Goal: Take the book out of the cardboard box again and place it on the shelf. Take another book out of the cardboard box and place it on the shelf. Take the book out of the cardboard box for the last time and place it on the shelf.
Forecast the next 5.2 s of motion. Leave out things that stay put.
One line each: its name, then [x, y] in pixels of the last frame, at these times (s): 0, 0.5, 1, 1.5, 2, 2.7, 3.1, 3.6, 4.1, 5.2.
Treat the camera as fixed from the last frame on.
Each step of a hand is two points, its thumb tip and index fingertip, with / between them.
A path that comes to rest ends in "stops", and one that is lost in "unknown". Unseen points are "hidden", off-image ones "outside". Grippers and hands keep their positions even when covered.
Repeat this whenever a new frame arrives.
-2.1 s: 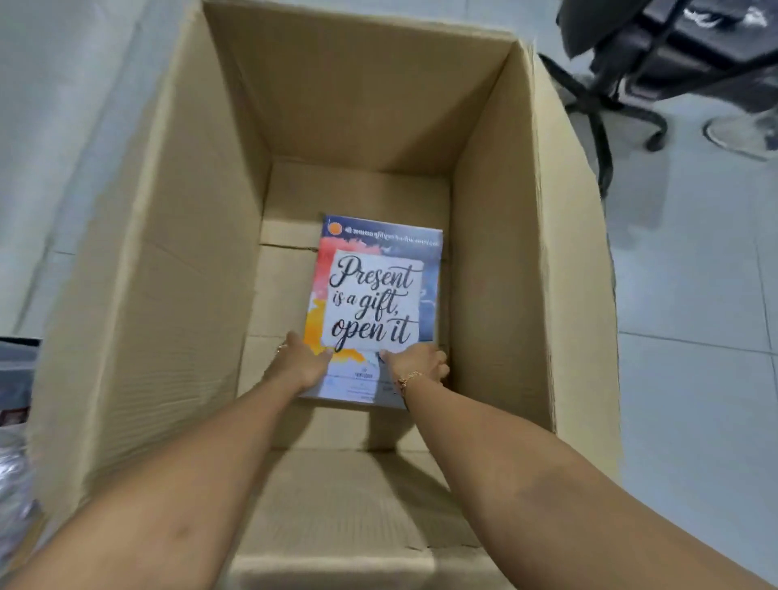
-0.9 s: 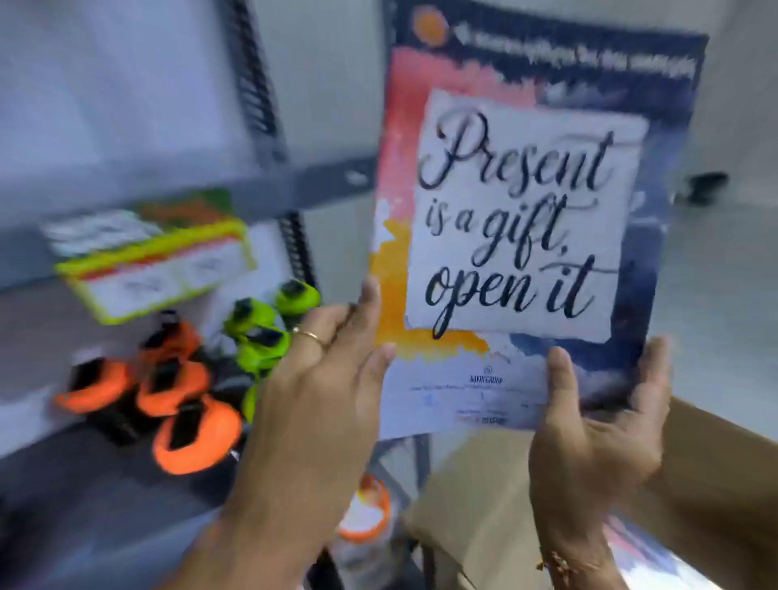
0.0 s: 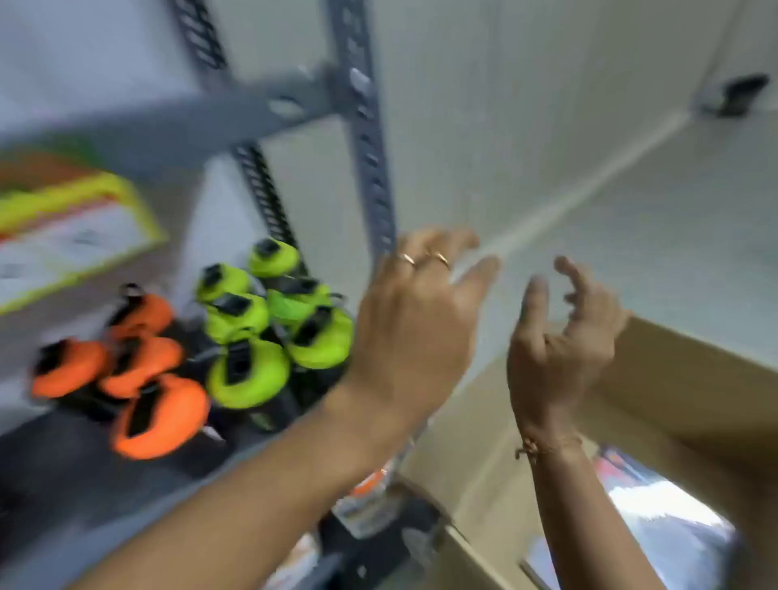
"Present is a gift" book: [644, 535] [644, 535] [659, 544] [529, 194] outside hidden hidden hidden hidden hidden
sunset cover "If you can't find a way" book: hidden hidden hidden [648, 549] [648, 549] [648, 549] [648, 549] [649, 548] [512, 165] hidden
left hand: [471, 289]/[489, 268] [584, 574]/[550, 539] [557, 531]/[552, 522] [343, 377]/[316, 318] outside [572, 467]/[572, 472] [545, 557]/[540, 549] [551, 530]/[547, 526] [332, 358]/[326, 310] [531, 392]/[552, 389]
right hand: [548, 277]/[558, 261] outside outside [539, 357]/[640, 337] [55, 34]/[83, 57] [651, 485]/[654, 485] outside outside [535, 309]/[577, 297] [600, 402]/[608, 386]

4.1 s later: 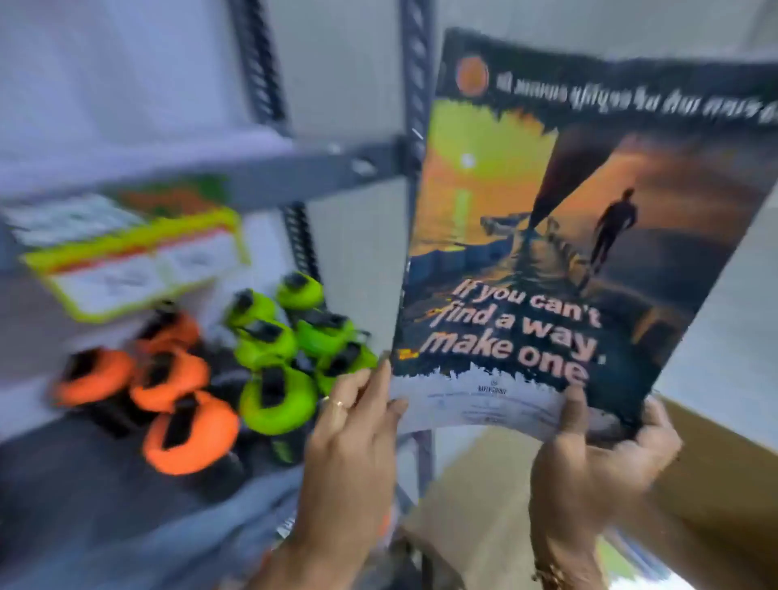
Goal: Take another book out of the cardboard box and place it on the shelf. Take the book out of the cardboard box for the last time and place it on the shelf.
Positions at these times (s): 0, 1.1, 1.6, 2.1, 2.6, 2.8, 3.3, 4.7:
sunset cover "If you can't find a way" book: [559, 243] hidden hidden hidden [197, 138] hidden hidden hidden
sunset cover "If you can't find a way" book: [632, 569] [632, 569] [632, 569] outside [645, 262] outside [132, 127] [115, 124]
left hand: [388, 391]/[383, 347] [552, 450]/[571, 449] outside outside [452, 358]/[459, 299] [55, 70]/[52, 27] outside outside
right hand: [571, 367]/[608, 360] [617, 468]/[624, 453] outside outside [587, 378]/[642, 373] [437, 145]/[484, 116] [258, 101]/[259, 127] [239, 122]/[244, 109]

